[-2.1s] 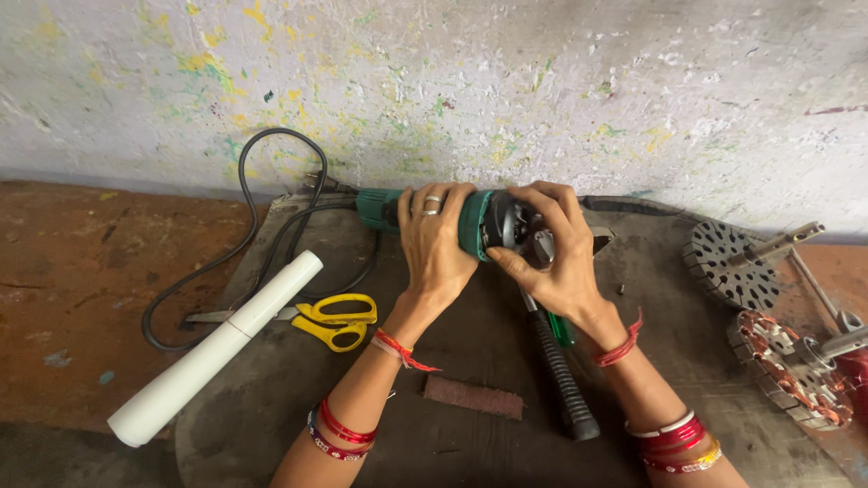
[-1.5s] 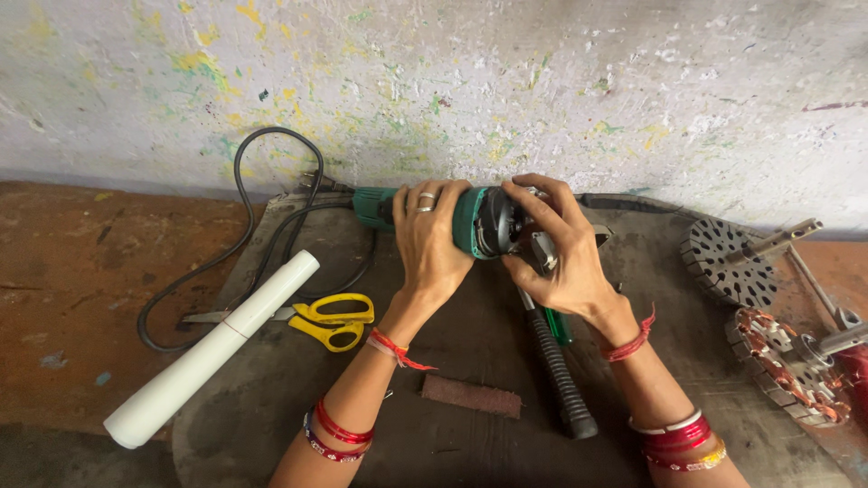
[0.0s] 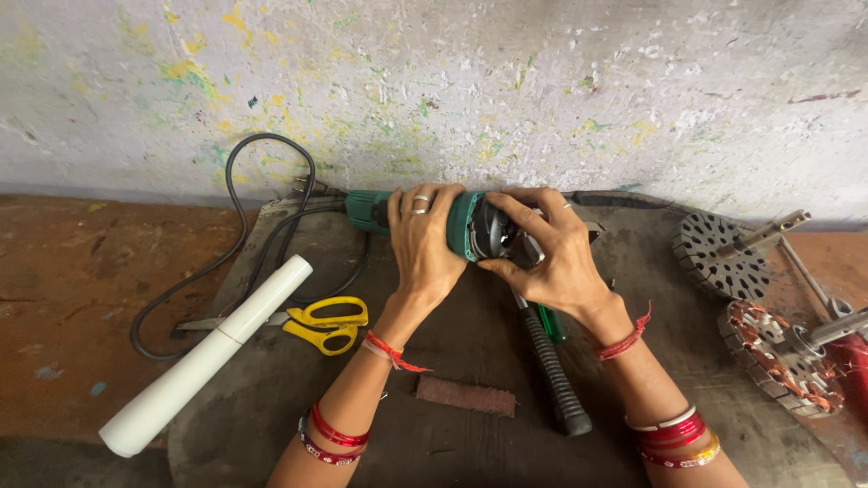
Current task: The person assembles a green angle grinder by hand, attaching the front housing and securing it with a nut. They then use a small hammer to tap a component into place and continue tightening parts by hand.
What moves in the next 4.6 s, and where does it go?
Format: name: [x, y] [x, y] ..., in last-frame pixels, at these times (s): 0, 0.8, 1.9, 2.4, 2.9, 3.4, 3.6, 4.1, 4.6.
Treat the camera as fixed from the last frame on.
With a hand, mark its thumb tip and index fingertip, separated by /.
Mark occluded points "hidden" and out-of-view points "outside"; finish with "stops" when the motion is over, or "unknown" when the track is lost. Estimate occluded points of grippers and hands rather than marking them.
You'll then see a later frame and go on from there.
right hand: [484, 268]/[493, 196] [482, 265]/[508, 176] [477, 252]/[517, 198] [475, 252]/[520, 187] [486, 263]/[502, 186] [483, 268]/[498, 186] [481, 264]/[503, 180] [486, 272]/[488, 202] [483, 274]/[484, 198]

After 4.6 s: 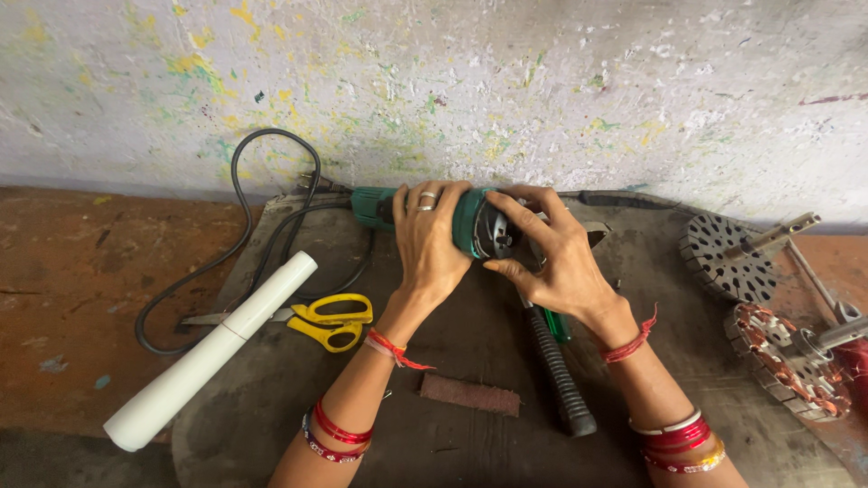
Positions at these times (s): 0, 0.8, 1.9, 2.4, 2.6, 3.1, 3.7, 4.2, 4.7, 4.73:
green angle grinder body: [415, 214] [414, 215] [434, 226] [434, 227] [433, 230] [437, 233] [433, 236] [436, 231] stops
black round plastic housing: [495, 229] [499, 225] [522, 254] [518, 252] [517, 267] [555, 245] [550, 235] [577, 230] [529, 251] [528, 251]
left hand: [477, 234]/[467, 184] [478, 230]/[466, 184] [469, 253]/[488, 212] [489, 274]/[520, 208] [506, 302]/[523, 224] [495, 301]/[515, 230] [476, 292]/[509, 230] [502, 268]/[502, 218] [517, 276]/[516, 209] [514, 277]/[516, 209]
right hand: [489, 271]/[492, 195] [495, 269]/[505, 185] [508, 294]/[516, 212] [506, 286]/[530, 223] [505, 303]/[523, 233] [559, 254]/[559, 215] [539, 255]/[557, 208] [578, 228]/[587, 198] [519, 282]/[539, 228] [519, 282]/[540, 229]

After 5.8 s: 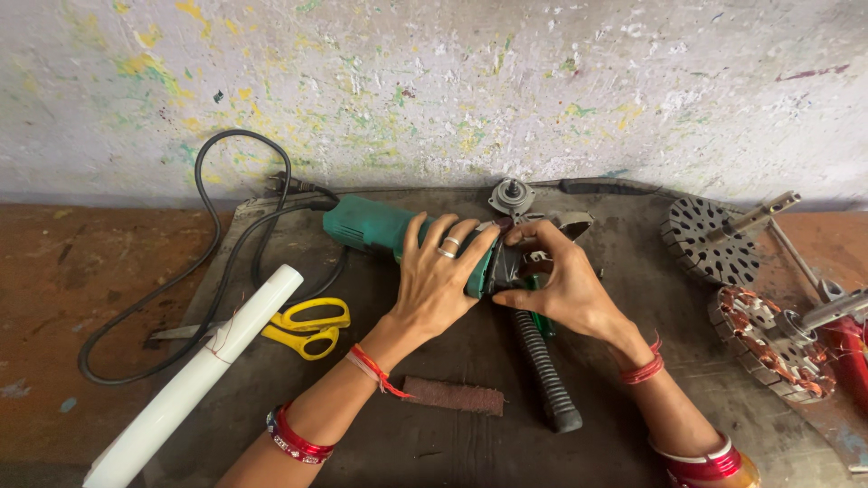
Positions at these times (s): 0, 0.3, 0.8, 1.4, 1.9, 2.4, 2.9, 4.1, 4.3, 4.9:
green angle grinder body: [410, 240] [406, 238] [404, 240] [402, 237] [404, 239] [404, 237] [398, 231] [390, 237] stops
black round plastic housing: [507, 266] [501, 262] [499, 261] [497, 260] [499, 262] [497, 262] [524, 244] [488, 254] [487, 253] [508, 261]
left hand: [486, 285]/[495, 225] [485, 288]/[492, 224] [483, 287]/[491, 224] [477, 290]/[495, 227] [477, 291]/[493, 226] [477, 292]/[490, 224] [472, 280]/[471, 210] [479, 272]/[465, 213] [480, 274]/[469, 214] [461, 246]/[435, 209]
right hand: [499, 299]/[509, 240] [491, 296]/[505, 233] [491, 293]/[503, 231] [490, 297]/[507, 230] [491, 297]/[505, 228] [489, 299]/[506, 235] [523, 279]/[527, 218] [474, 289]/[499, 225] [476, 290]/[497, 224] [495, 285]/[509, 228]

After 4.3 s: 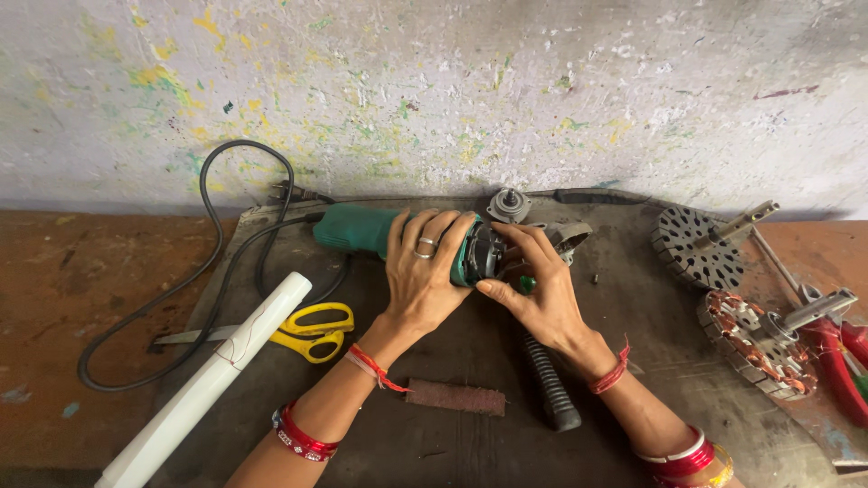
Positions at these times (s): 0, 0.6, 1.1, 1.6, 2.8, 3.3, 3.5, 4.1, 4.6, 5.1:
green angle grinder body: [396, 237] [396, 235] [394, 235] [390, 235] [387, 234] [388, 233] [386, 235] [384, 230] [374, 223] [375, 223]
black round plastic housing: [487, 253] [507, 261] [498, 262] [487, 265] hidden hidden hidden hidden hidden hidden
small red-faced hammer with black grip: [534, 347] [534, 347] [534, 347] [531, 338] [576, 256] [557, 255] [562, 258] [573, 253] [528, 271] [525, 269]
left hand: [481, 273]/[471, 215] [464, 246]/[440, 210] [463, 238]/[431, 207] [460, 238]/[422, 205] [457, 239]/[420, 193] [457, 244]/[421, 186] [455, 243]/[422, 191] [452, 233]/[419, 200] [440, 226]/[398, 196] [439, 223]/[396, 196]
right hand: [478, 288]/[497, 225] [495, 284]/[508, 229] [486, 279]/[502, 227] [504, 298]/[519, 290] [564, 240]/[572, 215] [544, 252]/[545, 225] [555, 242]/[560, 217] [566, 243]/[575, 226] [531, 268]/[530, 246] [531, 266]/[530, 241]

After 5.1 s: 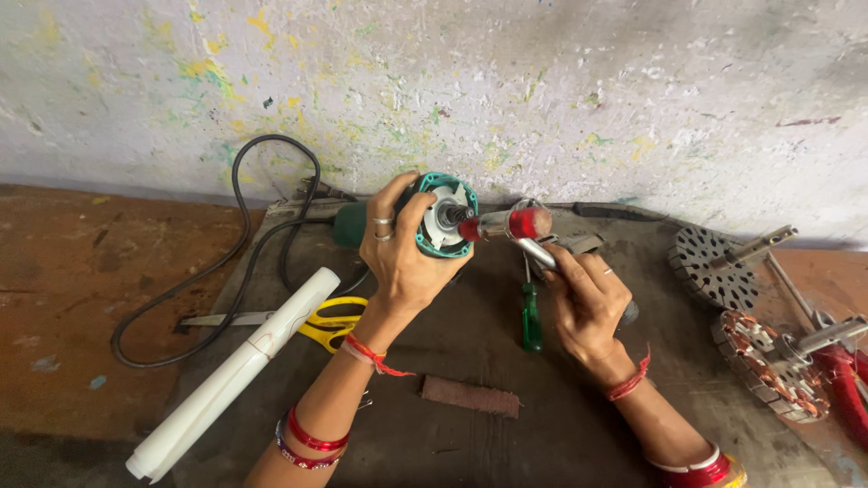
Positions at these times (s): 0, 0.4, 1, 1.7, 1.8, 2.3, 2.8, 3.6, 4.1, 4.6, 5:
green angle grinder body: [407, 220] [410, 223] [418, 238] [415, 240] [414, 238] [418, 238] stops
small red-faced hammer with black grip: [559, 268] [567, 258] [583, 292] stops
small metal nut: hidden hidden hidden [510, 252] [512, 252] [511, 254] [509, 252] [512, 252] [513, 251] [549, 244] [581, 237]
left hand: [466, 224]/[430, 194] [469, 225]/[436, 194] [486, 266]/[478, 214] [488, 264]/[484, 214] stops
right hand: [551, 271]/[553, 247] [554, 255]/[558, 234] [541, 263]/[548, 237] [490, 257]/[508, 221] [488, 257]/[504, 237] [513, 263]/[517, 238] [505, 263]/[512, 241] [570, 224]/[562, 208] [524, 249]/[521, 243] [609, 247]/[591, 264] [639, 199]/[613, 215]

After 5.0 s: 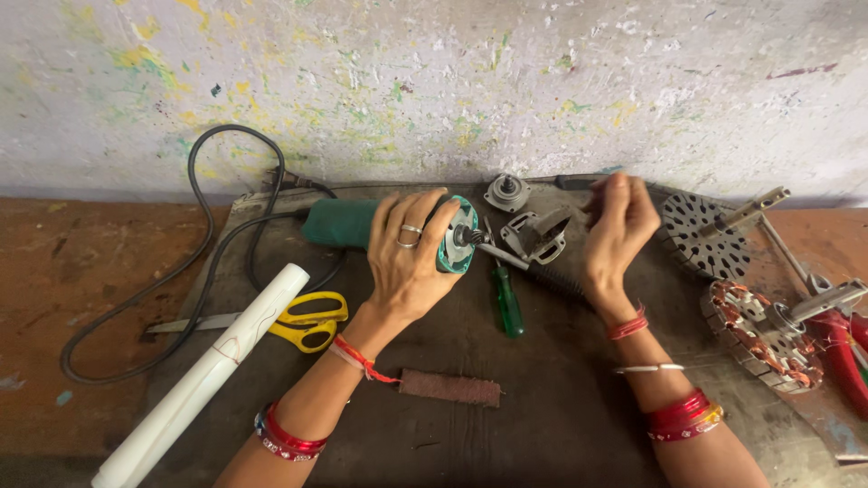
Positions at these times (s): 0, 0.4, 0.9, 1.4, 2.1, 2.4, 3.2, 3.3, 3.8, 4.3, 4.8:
green angle grinder body: [389, 228] [370, 210] [375, 220] [383, 228] [387, 233] [385, 230] stops
black round plastic housing: hidden hidden [463, 238] [501, 198] [478, 247] [476, 244] [472, 236] [473, 236] [501, 227] [474, 234] [474, 235]
small metal nut: [557, 221] [586, 213] stops
left hand: [462, 250]/[453, 203] [431, 204]/[368, 175] [441, 212]/[402, 184] [453, 231]/[425, 198] [472, 260]/[456, 202] [471, 259]/[454, 198] [464, 254]/[451, 191] [463, 255]/[451, 192] [461, 262]/[452, 193] [460, 257]/[457, 195] [464, 261]/[460, 194]
right hand: [619, 175]/[593, 194] [497, 240]/[487, 223] [443, 260]/[443, 214] [532, 199]/[513, 172] [492, 226]/[486, 211] [496, 224]/[492, 214] [455, 267]/[480, 207] [452, 266]/[479, 206] [485, 250]/[505, 196] [455, 262]/[479, 206] [456, 263]/[477, 206]

